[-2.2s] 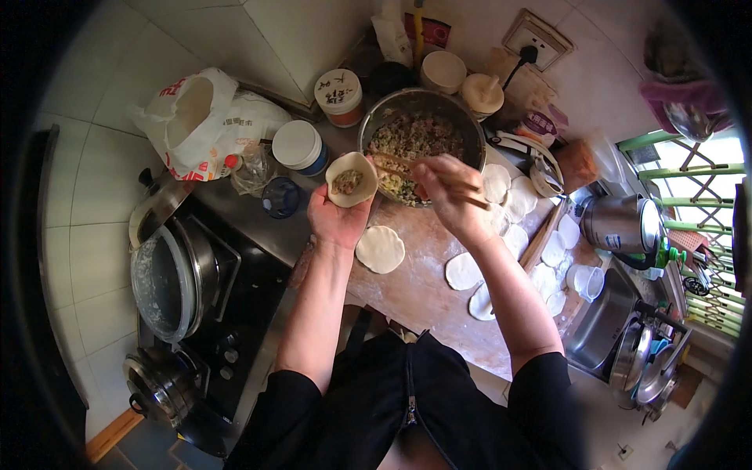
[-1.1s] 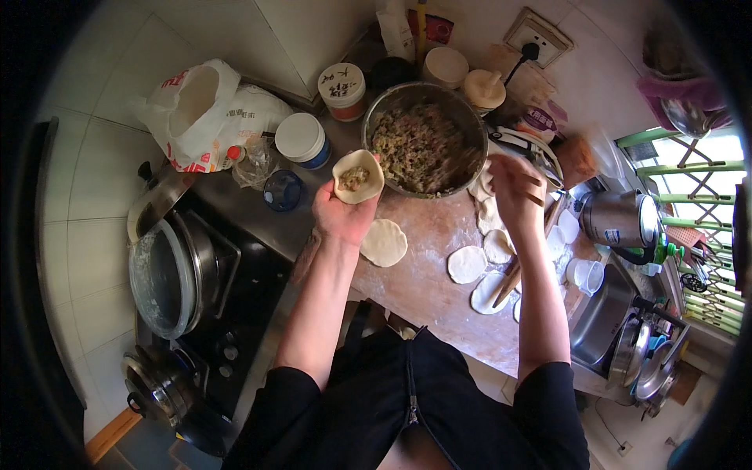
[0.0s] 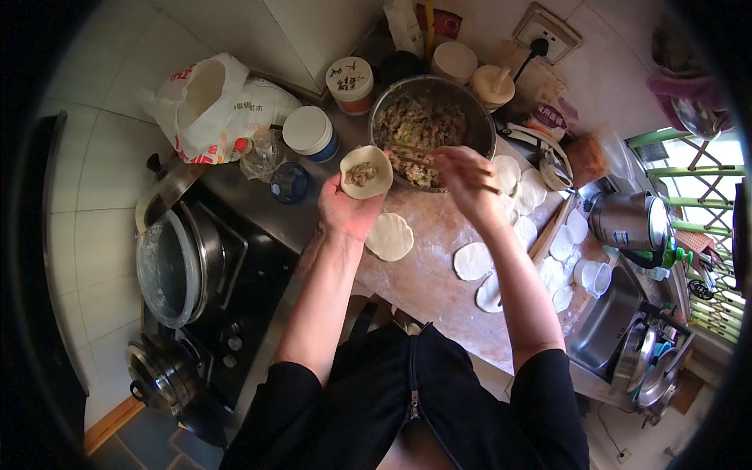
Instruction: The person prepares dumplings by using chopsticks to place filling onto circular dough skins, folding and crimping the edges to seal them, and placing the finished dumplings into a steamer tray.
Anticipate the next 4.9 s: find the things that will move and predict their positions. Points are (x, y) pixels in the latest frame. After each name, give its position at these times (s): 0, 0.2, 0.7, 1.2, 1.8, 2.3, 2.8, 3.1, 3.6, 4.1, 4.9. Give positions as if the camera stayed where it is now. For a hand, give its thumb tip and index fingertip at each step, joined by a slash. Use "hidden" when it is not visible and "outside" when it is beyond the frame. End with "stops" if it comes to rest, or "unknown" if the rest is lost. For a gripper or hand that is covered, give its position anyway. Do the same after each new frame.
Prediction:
pair of wooden chopsticks: (447, 168) (499, 171) (461, 172) (511, 182) (524, 179) (498, 179) stops
dough skin with filling (dumpling): (365, 173) (358, 175) (349, 173) (375, 149) (400, 148) (413, 231) (412, 262) (407, 268) (406, 281) (412, 285) (429, 270)
left hand: (344, 172)/(362, 151) (332, 168)/(354, 149) (318, 158)/(339, 150) (349, 128)/(371, 124) (374, 126)/(399, 122) (416, 209)/(422, 206) (429, 264)/(433, 250) (426, 267)/(428, 254) (419, 281)/(429, 264) (428, 280)/(435, 271) (429, 254)/(449, 246)
right hand: (440, 160)/(435, 154) (500, 159)/(491, 152) (465, 155)/(452, 155) (542, 176)/(522, 171) (553, 175)/(535, 169) (442, 253)/(448, 223) (436, 280)/(442, 262) (435, 284)/(440, 279) (430, 286)/(439, 277) (436, 292)/(449, 278) (449, 280)/(460, 274)

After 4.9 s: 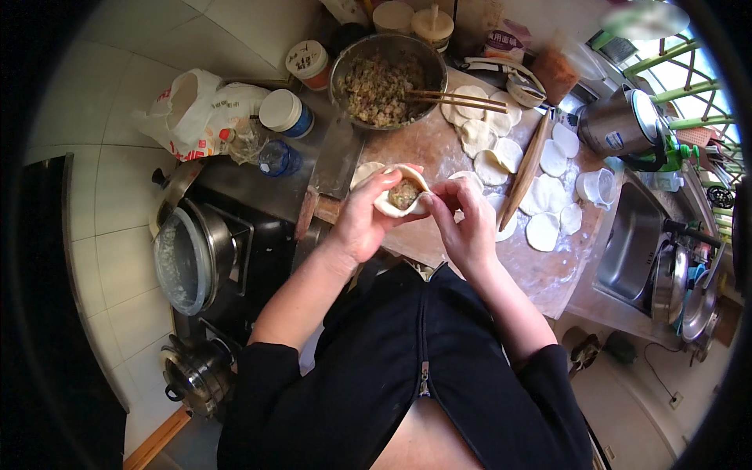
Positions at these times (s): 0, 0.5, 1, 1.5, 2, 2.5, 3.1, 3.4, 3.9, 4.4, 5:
dough skin with filling (dumpling): (402, 194) (411, 200) (412, 207) (413, 193) (424, 199) (425, 208) (420, 217) (419, 213) (421, 214) (416, 211) (412, 220)
left hand: (395, 175)/(416, 167) (416, 189)/(429, 186) (420, 197)/(432, 196) (407, 180)/(425, 173) (423, 187)/(437, 183) (429, 196)/(443, 195) (426, 202)/(438, 205) (424, 187)/(440, 190) (426, 193)/(436, 199) (399, 176)/(435, 191) (406, 185)/(432, 204)
right hand: (427, 202)/(436, 194) (431, 207)/(437, 186) (432, 222)/(428, 212) (430, 203)/(439, 194) (438, 205)/(450, 185) (436, 213)/(444, 197) (429, 225)/(432, 208) (433, 213)/(445, 202) (432, 211)/(443, 206) (428, 216)/(437, 210) (424, 218)/(436, 199)

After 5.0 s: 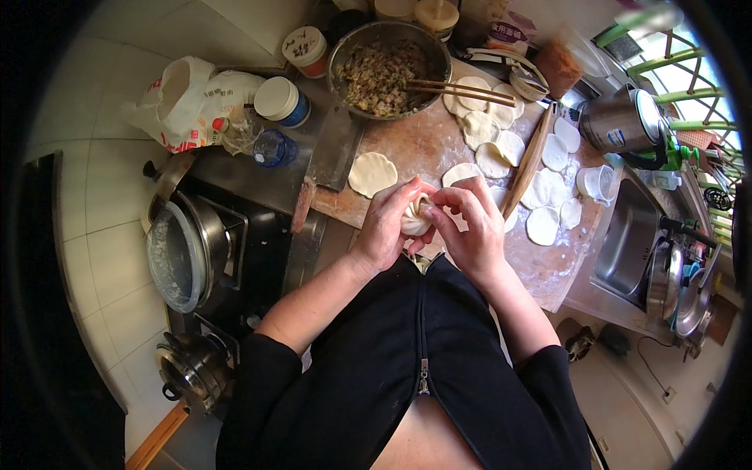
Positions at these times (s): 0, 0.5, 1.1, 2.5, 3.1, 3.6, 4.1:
dough skin with filling (dumpling): (416, 214) (410, 224) (420, 221) (587, 386) (644, 376) (672, 355) (694, 357)
left hand: (411, 178)/(437, 198) (419, 184)/(436, 216) (418, 182)/(443, 218) (605, 365)/(592, 383) (654, 360)/(644, 378) (681, 338)/(675, 353) (699, 341)/(694, 343)
right hand: (428, 212)/(441, 193) (431, 223)/(435, 201) (438, 236)/(439, 224) (587, 395)/(590, 395) (641, 383)/(654, 375) (666, 361)/(678, 350) (691, 357)/(695, 351)

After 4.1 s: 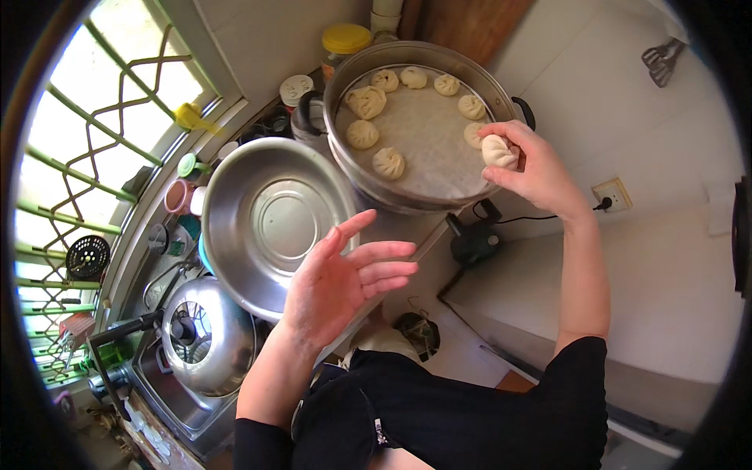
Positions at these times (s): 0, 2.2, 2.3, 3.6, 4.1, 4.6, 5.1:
round dough skin: hidden (164, 444) (163, 443) outside outside outside (143, 463)
left hand: (334, 225)/(380, 215) outside/(189, 466) (187, 465)/(185, 459) outside/(148, 466) outside/(146, 466) (142, 466)/(142, 458) (142, 462)/(142, 456)
right hand: (484, 178)/(478, 145) (165, 428)/(157, 424) (165, 427)/(157, 424) outside/(154, 469) outside/(154, 467) (115, 429)/(117, 424) (120, 437)/(124, 434)

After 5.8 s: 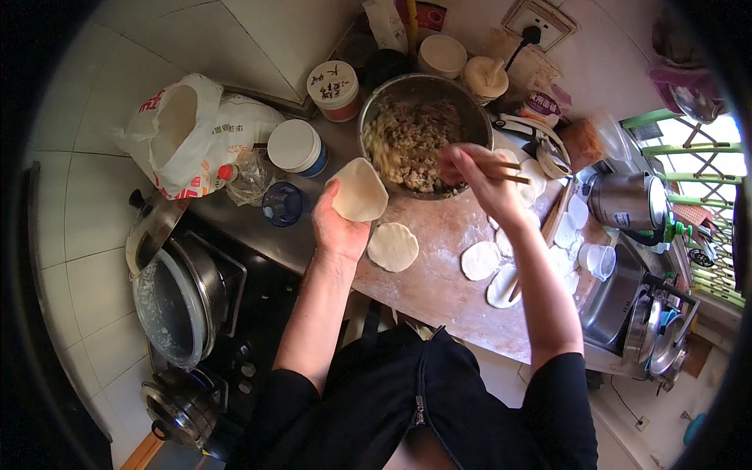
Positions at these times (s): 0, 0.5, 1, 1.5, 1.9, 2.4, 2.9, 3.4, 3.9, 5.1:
pair of wooden chopsticks: (482, 168) (501, 151) (502, 160) (487, 187) (489, 183) (506, 199) (533, 203) (478, 193) (511, 196) (504, 177)
round dough skin: (357, 190) (359, 197) (361, 200) (352, 194) (344, 190) (406, 163) (389, 163) (342, 187) (389, 164) (436, 264)
right hand: (457, 152)/(447, 154) (493, 144)/(487, 142) (493, 151)/(488, 151) (501, 169)/(482, 175) (512, 173)/(494, 174) (513, 190)/(498, 181) (561, 190)/(541, 189) (495, 174)/(479, 180) (545, 184)/(523, 186) (461, 276)/(460, 246)

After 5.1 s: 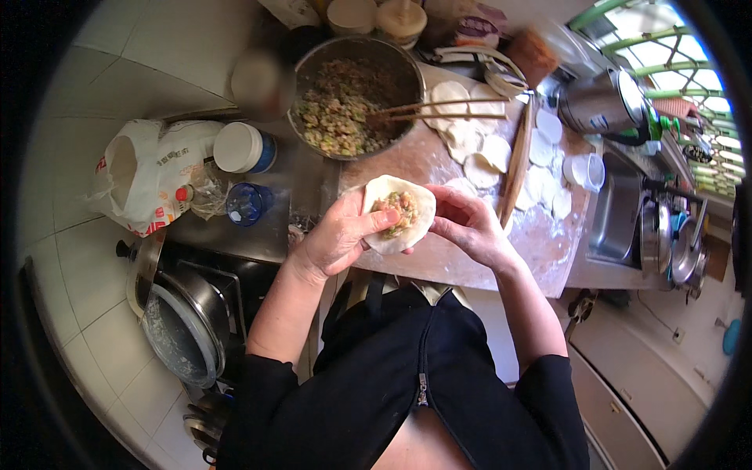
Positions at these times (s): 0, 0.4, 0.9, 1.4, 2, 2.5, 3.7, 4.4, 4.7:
round dough skin: (397, 214) (437, 253) (524, 320) (546, 342) (530, 356) (532, 350) (536, 353) (538, 344) (541, 347)
left hand: (395, 204)/(411, 191) (460, 255)/(461, 246) (535, 315)/(530, 304) (558, 338)/(554, 328) (542, 346)/(543, 340) (537, 336)/(549, 330) (547, 347)/(547, 338) (545, 338)/(548, 326) (546, 342)/(549, 332)
right hand: (428, 219)/(422, 189) (464, 265)/(470, 246) (539, 324)/(547, 325) (556, 344)/(563, 339) (545, 352)/(554, 352) (548, 353)/(555, 351) (545, 358)/(552, 357) (546, 348)/(552, 347) (544, 355)/(559, 348)

